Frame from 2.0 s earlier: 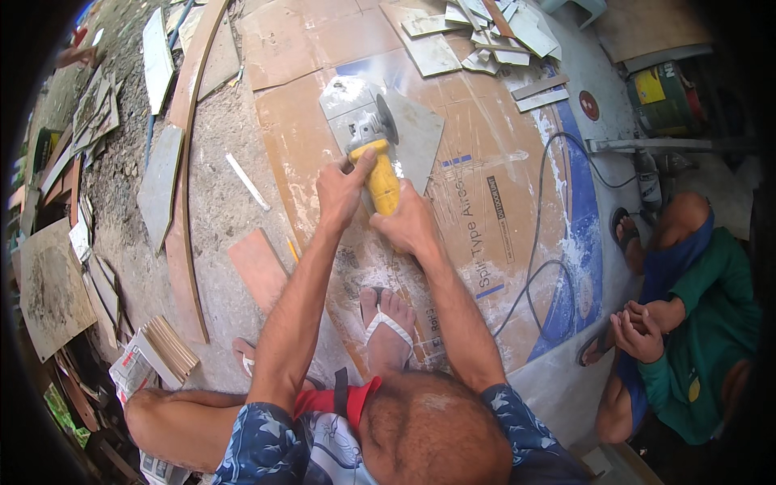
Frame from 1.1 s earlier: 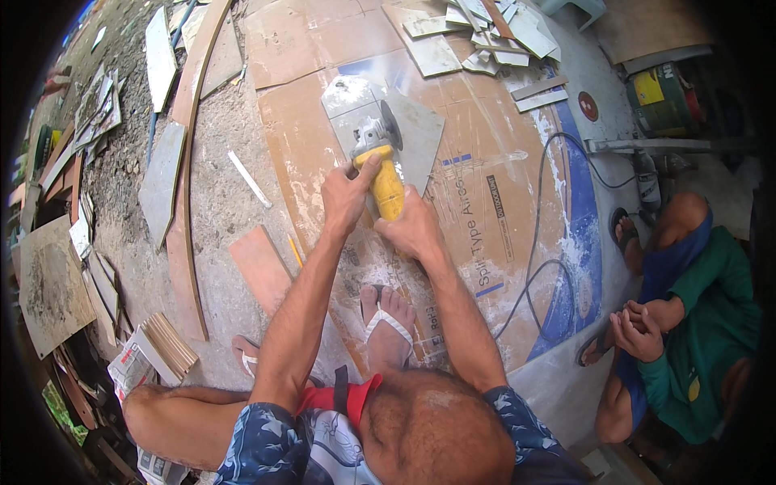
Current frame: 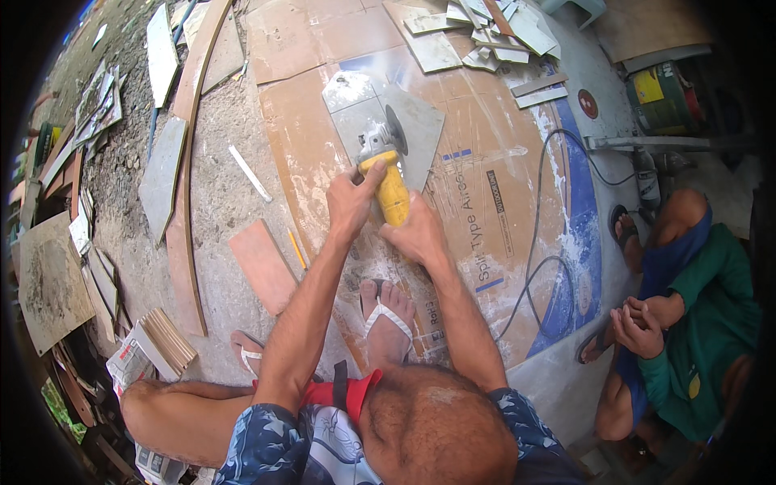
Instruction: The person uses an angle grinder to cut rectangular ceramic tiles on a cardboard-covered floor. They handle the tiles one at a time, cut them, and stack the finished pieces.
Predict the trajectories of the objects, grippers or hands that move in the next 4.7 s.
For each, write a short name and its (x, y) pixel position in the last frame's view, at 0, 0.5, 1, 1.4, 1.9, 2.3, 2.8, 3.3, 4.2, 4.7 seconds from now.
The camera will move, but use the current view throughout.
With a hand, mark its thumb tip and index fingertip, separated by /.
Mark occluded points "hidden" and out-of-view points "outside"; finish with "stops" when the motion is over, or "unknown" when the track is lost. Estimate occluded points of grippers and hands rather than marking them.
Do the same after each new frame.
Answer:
yellow angle grinder: (386, 170) (388, 175) (389, 179) (391, 182) (393, 187) (394, 191) (395, 196) (398, 199) (400, 206) (403, 210)
left hand: (383, 163)/(374, 174) (385, 167)/(377, 180) (386, 172)/(378, 185) (389, 174)/(380, 187) (391, 180)/(379, 190) (393, 183)/(381, 193) (395, 188)/(383, 202) (398, 192)/(385, 200) (402, 201)/(385, 207) (405, 205)/(388, 213)
right hand: (388, 229)/(406, 204) (390, 233)/(407, 209) (391, 237)/(408, 212) (392, 240)/(409, 210) (394, 246)/(412, 219) (396, 248)/(411, 220) (399, 251)/(413, 226) (397, 255)/(417, 229) (401, 262)/(420, 235) (405, 267)/(422, 239)

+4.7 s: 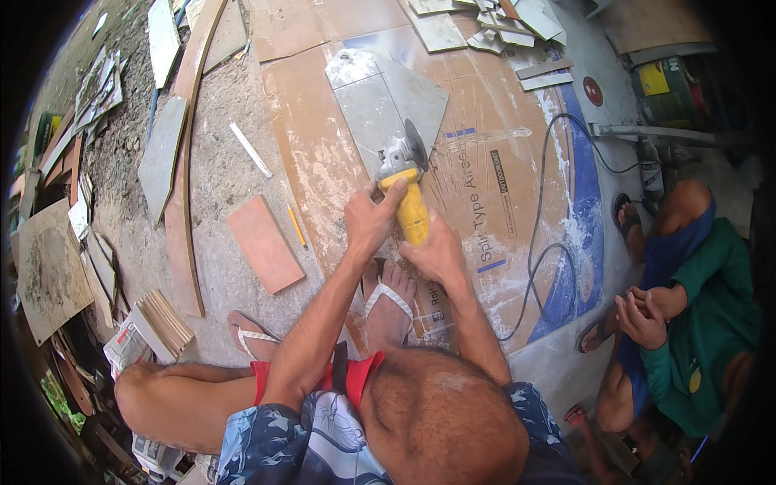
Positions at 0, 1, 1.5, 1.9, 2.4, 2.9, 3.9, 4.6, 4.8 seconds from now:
yellow angle grinder: (405, 187) (406, 194) (408, 198) (413, 211) (356, 170) (477, 155) (502, 156) (508, 147) (512, 144)
notched gray tile offcut: hidden hidden hidden hidden (415, 101) (415, 101) (415, 102) (298, 26) (242, 73)
left hand: (407, 181)/(389, 190) (409, 187)/(394, 195) (409, 191)/(395, 200) (409, 207)/(397, 203) (378, 184)/(362, 198) (411, 168)/(400, 130) (400, 90)/(403, 77) (251, 39)/(244, 33) (202, 69)/(217, 69)
right hand: (406, 245)/(423, 218) (408, 252)/(424, 224) (408, 254)/(423, 227) (411, 267)/(428, 238) (374, 233)/(390, 202) (462, 200)/(486, 183) (492, 201)/(518, 184) (496, 189)/(525, 170) (500, 186)/(529, 165)

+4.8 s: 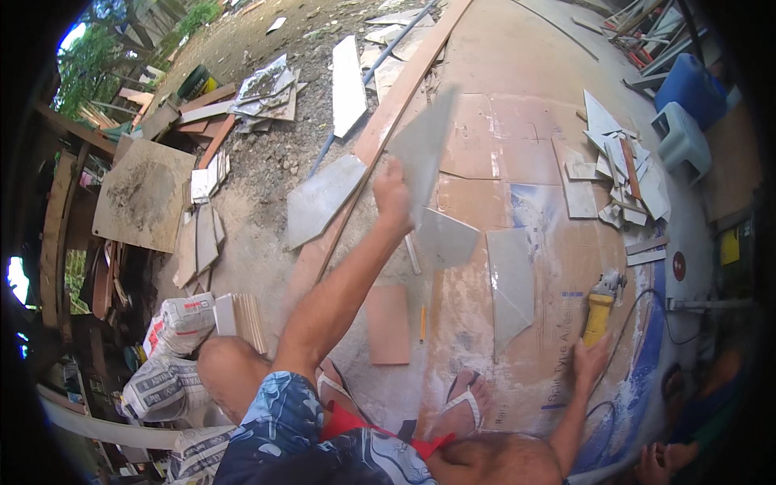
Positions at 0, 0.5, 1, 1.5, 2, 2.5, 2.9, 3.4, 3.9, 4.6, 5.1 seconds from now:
gray ceramic tile with pointed end: (512, 284) (512, 284) (512, 284) (512, 284) (512, 284) (512, 284) (515, 291) (488, 280) (494, 282) (491, 266) (502, 265)
notched gray tile offcut: (427, 176) (368, 211) (381, 206) (438, 243) (548, 144) (535, 163) stops
left hand: (400, 156)/(410, 162) (377, 194)/(403, 190) (391, 197)/(426, 200) (419, 217)/(429, 219) (528, 219)/(508, 217) (465, 277)/(494, 241) (476, 271)/(526, 247) (469, 305)/(458, 255) (480, 304)/(477, 261) (465, 268)/(476, 251) (461, 271)/(472, 256)

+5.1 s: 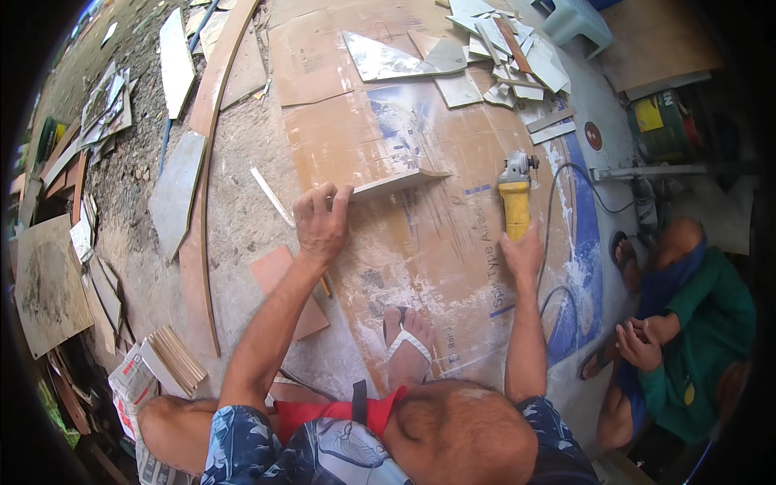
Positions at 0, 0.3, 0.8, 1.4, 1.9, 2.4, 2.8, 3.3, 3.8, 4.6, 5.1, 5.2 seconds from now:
gray ceramic tile with pointed end: (381, 187) (374, 169) (379, 169) (402, 145) (390, 205) (399, 163) (407, 159) (413, 171) (405, 172) (393, 177) stops
left hand: (343, 205)/(348, 185) (349, 195)/(335, 145) (356, 208)/(337, 148) (385, 181)/(360, 137) (361, 238)/(353, 181) (367, 198)/(351, 150) (380, 198)/(359, 145) (395, 204)/(366, 141) (421, 207)/(390, 154) (454, 178)/(412, 143) (348, 207)/(300, 192) (365, 199)/(318, 182)

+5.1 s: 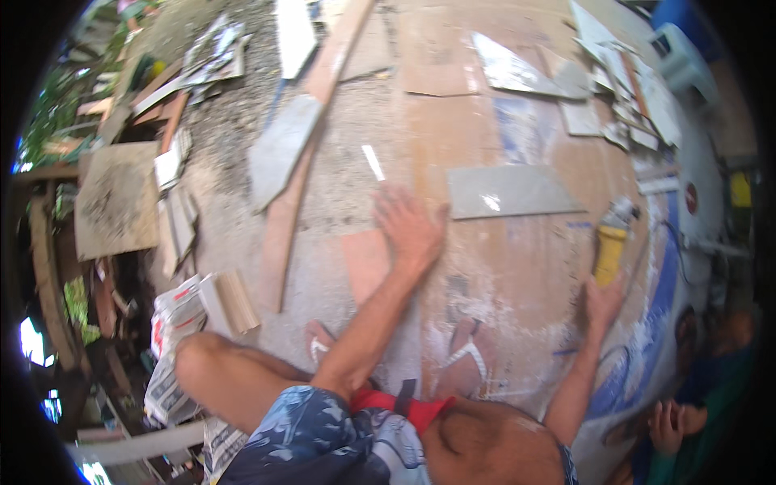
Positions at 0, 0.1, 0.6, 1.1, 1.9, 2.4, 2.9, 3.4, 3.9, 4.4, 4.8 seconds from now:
yellow angle grinder: (612, 240) (609, 237) (609, 235) (608, 227) (519, 250) (530, 267) (516, 237) (510, 180) stops
left hand: (449, 207)/(404, 181) (466, 204)/(424, 175) (524, 218)/(505, 168) (508, 292)/(523, 275) (505, 237)/(533, 242) (520, 263)/(527, 272) (495, 220)/(520, 237) (505, 172)/(500, 183) stops
right hand: (589, 277)/(619, 265) (591, 277)/(620, 265) (593, 270)/(621, 255) (586, 265)/(612, 252) (494, 300)/(504, 269) (495, 317)/(499, 303) (487, 287)/(513, 264) (495, 236)/(521, 214) stops

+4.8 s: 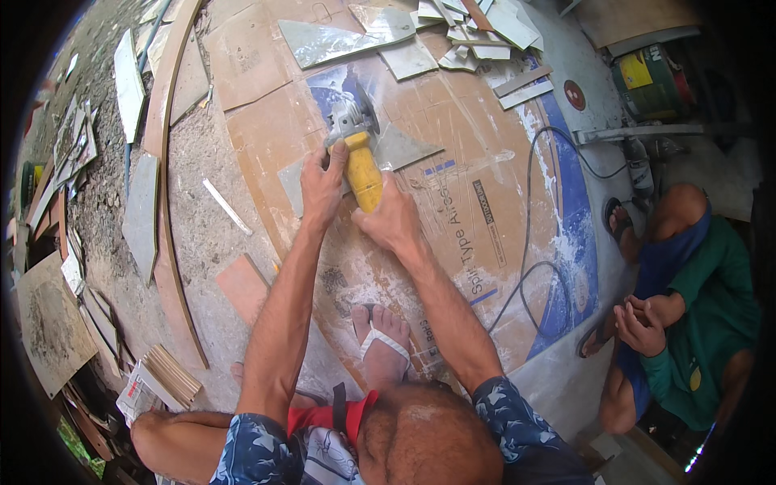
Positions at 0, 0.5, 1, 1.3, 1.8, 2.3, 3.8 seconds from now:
yellow angle grinder: (358, 149) (359, 149) (360, 150) (361, 150) (361, 152) (362, 153) (366, 165)
left hand: (340, 141)/(344, 153) (344, 142)/(341, 148) (346, 144)/(338, 148) (346, 144)/(335, 146) (348, 146)/(331, 146) (349, 146)/(335, 151) (355, 160)/(339, 156)
right hand: (360, 212)/(383, 176) (360, 212)/(383, 180) (361, 215)/(384, 181) (361, 214)/(383, 182) (361, 216)/(384, 185) (362, 217)/(384, 186) (368, 229)/(391, 198)

